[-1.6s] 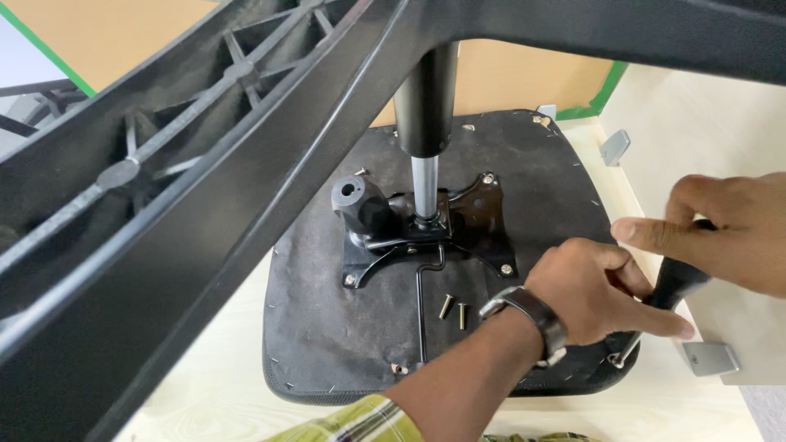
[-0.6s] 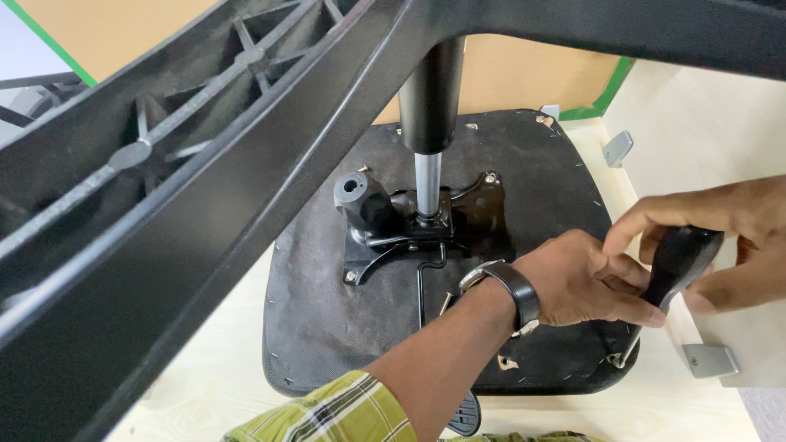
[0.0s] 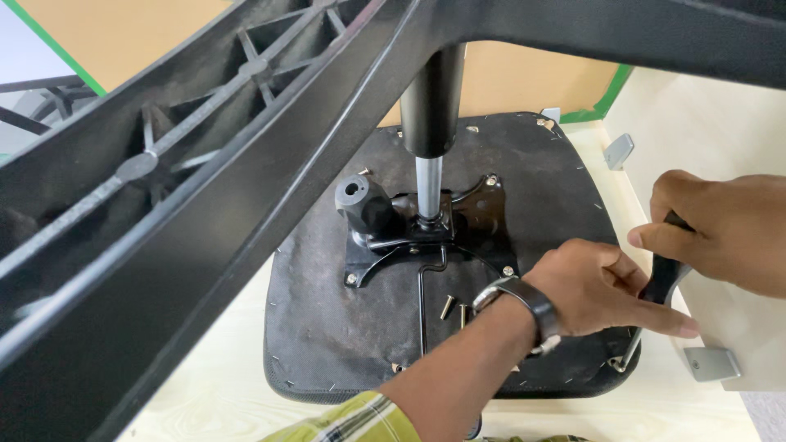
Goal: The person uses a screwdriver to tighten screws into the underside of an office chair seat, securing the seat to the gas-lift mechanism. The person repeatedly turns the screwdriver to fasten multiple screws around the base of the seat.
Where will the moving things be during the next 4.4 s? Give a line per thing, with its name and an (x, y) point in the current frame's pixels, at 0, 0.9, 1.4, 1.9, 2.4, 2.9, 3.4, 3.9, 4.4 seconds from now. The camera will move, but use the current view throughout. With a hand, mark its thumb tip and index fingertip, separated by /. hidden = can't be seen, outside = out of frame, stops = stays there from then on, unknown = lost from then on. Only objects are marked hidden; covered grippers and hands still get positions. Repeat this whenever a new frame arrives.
black-handled screwdriver: (658, 286) (649, 289) (643, 282) (645, 283) (655, 290) (659, 297) (668, 299) (657, 291) (656, 297)
left hand: (685, 336)/(640, 316) (624, 355)/(634, 339) (639, 327)/(632, 319) (628, 367)/(627, 361) (627, 373)/(626, 367) (631, 360)/(623, 354) (632, 383)/(616, 363) (633, 367)/(619, 359) (653, 363)/(645, 355)
right hand: (635, 237)/(680, 233) (650, 265)/(643, 236) (647, 246)/(653, 227) (641, 249)/(644, 228) (663, 267)/(663, 238) (660, 286)/(670, 261) (670, 268)/(691, 254) (635, 242)/(679, 247) (658, 268)/(657, 247)

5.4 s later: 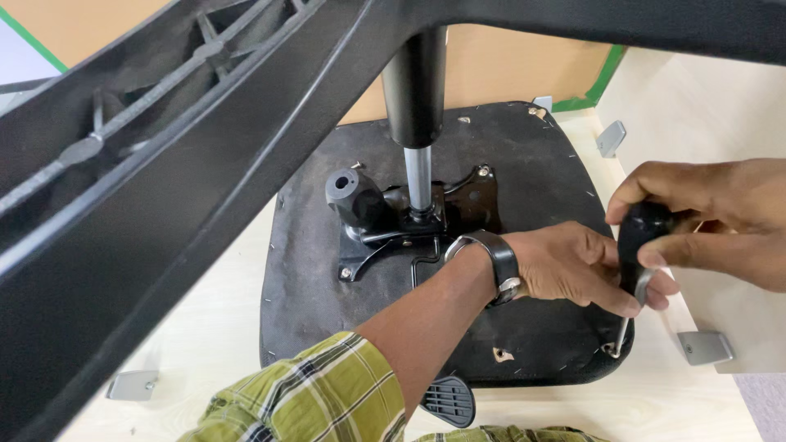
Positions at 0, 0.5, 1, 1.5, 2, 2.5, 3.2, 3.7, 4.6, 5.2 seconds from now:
black-handled screwdriver: (632, 276) (640, 272) (632, 274) (640, 281) (647, 242) (646, 220) (632, 232) stops
left hand: (640, 313)/(666, 296) (689, 313)/(619, 287) (642, 307)/(646, 291) (667, 319)/(623, 319) (610, 349)/(610, 316) (600, 352)/(621, 342) (587, 337)/(627, 346) (603, 354)/(613, 330) (613, 349)/(614, 340) (619, 348)/(608, 337)
right hand: (627, 254)/(620, 222) (594, 229)/(645, 238) (623, 257)/(581, 225) (616, 218)/(670, 233) (627, 192)/(671, 197) (640, 163)/(681, 179) (614, 182)/(651, 203) (621, 188)/(658, 206) stops

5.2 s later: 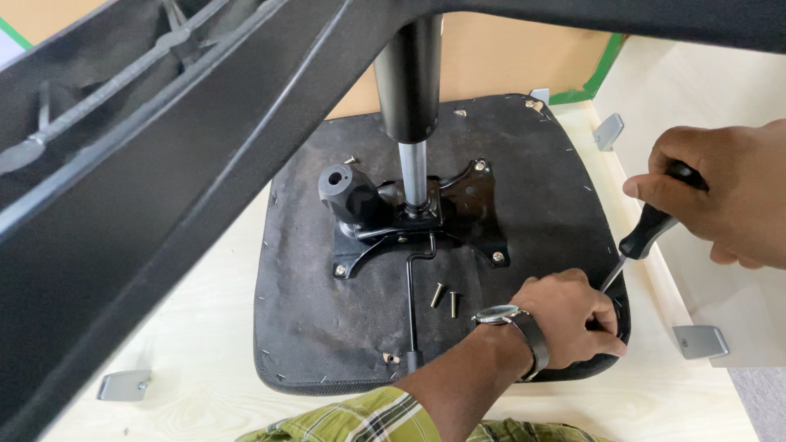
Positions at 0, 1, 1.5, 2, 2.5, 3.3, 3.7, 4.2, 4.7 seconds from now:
black-handled screwdriver: (642, 236) (643, 238) (646, 241) (649, 241) (662, 266) (654, 277) (655, 278) (661, 284) (657, 287)
left hand: (621, 353)/(609, 341) (608, 353)/(627, 352) (613, 362)/(629, 344) (624, 360)/(606, 344) (621, 364)/(609, 337) (614, 348)/(616, 341) (618, 357)/(613, 344) (623, 362)/(609, 350) (616, 357)/(609, 343)
right hand: (630, 185)/(669, 205) (632, 190)/(670, 206) (636, 193)/(676, 217) (646, 195)/(679, 215) (646, 212)/(682, 231) (632, 232)/(672, 234) (635, 234)/(673, 241) (640, 245)/(676, 245) (648, 263)/(684, 259)

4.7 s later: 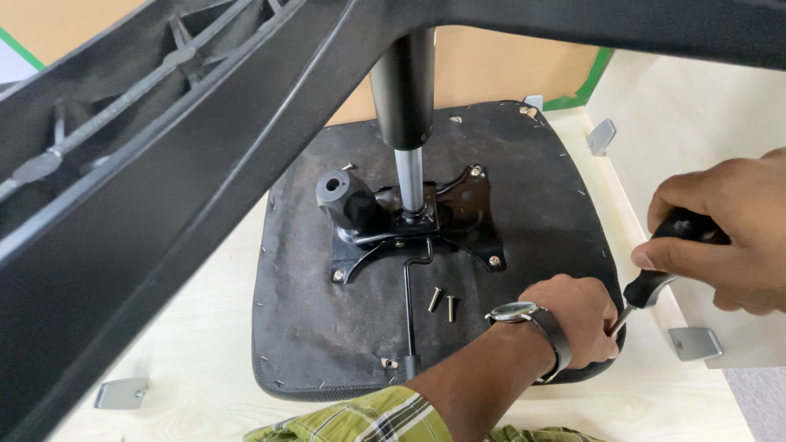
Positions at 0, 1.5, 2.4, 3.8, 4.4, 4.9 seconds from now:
black-handled screwdriver: (648, 285) (671, 303) (659, 295) (659, 311) (672, 310) (667, 305)
left hand: (610, 355)/(603, 341) (609, 344)/(597, 335) (606, 358)/(615, 350) (610, 360)/(613, 355) (612, 354)/(605, 344) (618, 351)/(598, 339)
right hand: (639, 261)/(674, 257) (649, 261)/(716, 270) (697, 303)/(649, 268) (684, 327)/(651, 294) (684, 334)/(678, 277) (638, 271)/(705, 275)

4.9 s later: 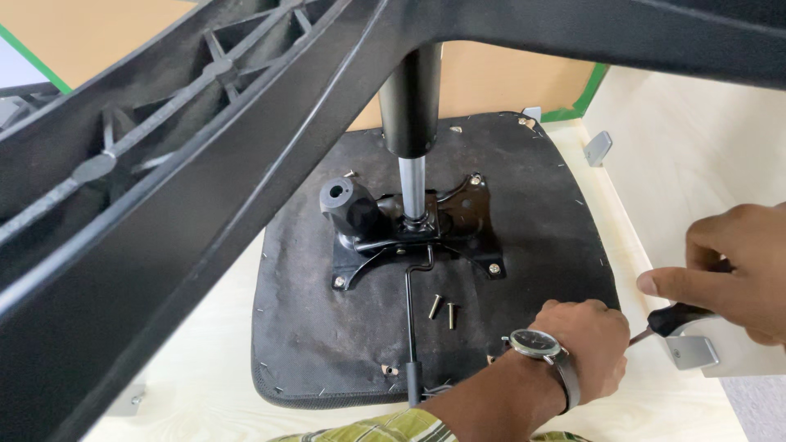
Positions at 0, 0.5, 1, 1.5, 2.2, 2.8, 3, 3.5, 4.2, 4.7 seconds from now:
black-handled screwdriver: (672, 317) (668, 327) (686, 329) (676, 325) (641, 340) (667, 309) (669, 319) (668, 316) (671, 323) (668, 323)
left hand: (623, 361)/(603, 349) (610, 370)/(621, 363) (616, 370)/(612, 358) (622, 370)/(608, 358) (615, 373)/(605, 362) (620, 368)/(605, 354) (623, 366)/(606, 352) (621, 372)/(621, 362) (626, 372)/(613, 358) (630, 365)/(610, 355)
right hand: (643, 283)/(709, 287) (688, 339)/(662, 297) (704, 355)/(699, 292) (650, 306)/(704, 289) (684, 353)/(615, 319) (653, 321)/(694, 290) (641, 290)/(696, 283) (708, 330)/(669, 292) (694, 342)/(680, 292) (647, 294)/(689, 293)

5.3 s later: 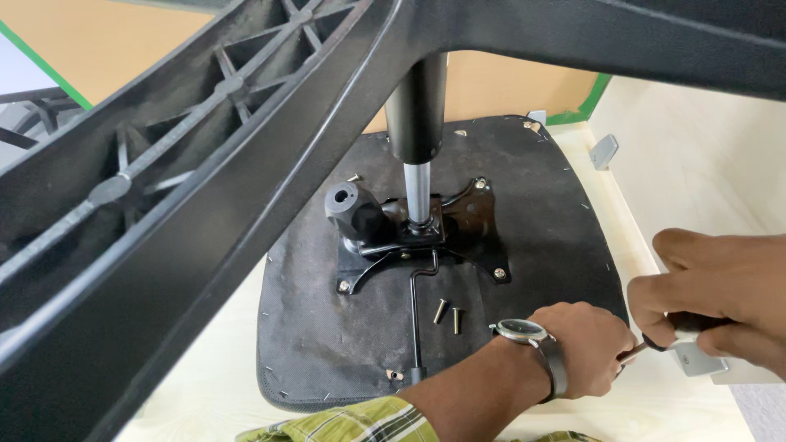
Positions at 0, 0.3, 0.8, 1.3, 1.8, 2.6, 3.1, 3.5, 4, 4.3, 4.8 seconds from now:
black-handled screwdriver: (673, 329) (668, 323) (671, 322) (663, 334) (672, 342) (666, 318) (646, 330) (660, 324) (665, 324) (659, 323) (661, 319)
left hand: (608, 372)/(616, 370) (614, 364)/(607, 360) (623, 364)/(602, 358) (618, 382)/(629, 358) (629, 376)/(617, 364) (633, 380)/(612, 360) (623, 364)/(609, 362) (621, 364)/(605, 358) (623, 371)/(611, 362) (620, 367)/(636, 362) (626, 367)/(615, 352)
right hand: (721, 355)/(676, 336) (708, 350)/(660, 306) (651, 292)/(699, 289) (726, 355)/(654, 322) (655, 331)/(688, 294) (661, 310)/(675, 283) (680, 342)/(631, 317) (642, 301)/(662, 283) (646, 308)/(687, 290) (663, 341)/(654, 302) (713, 337)/(667, 304)

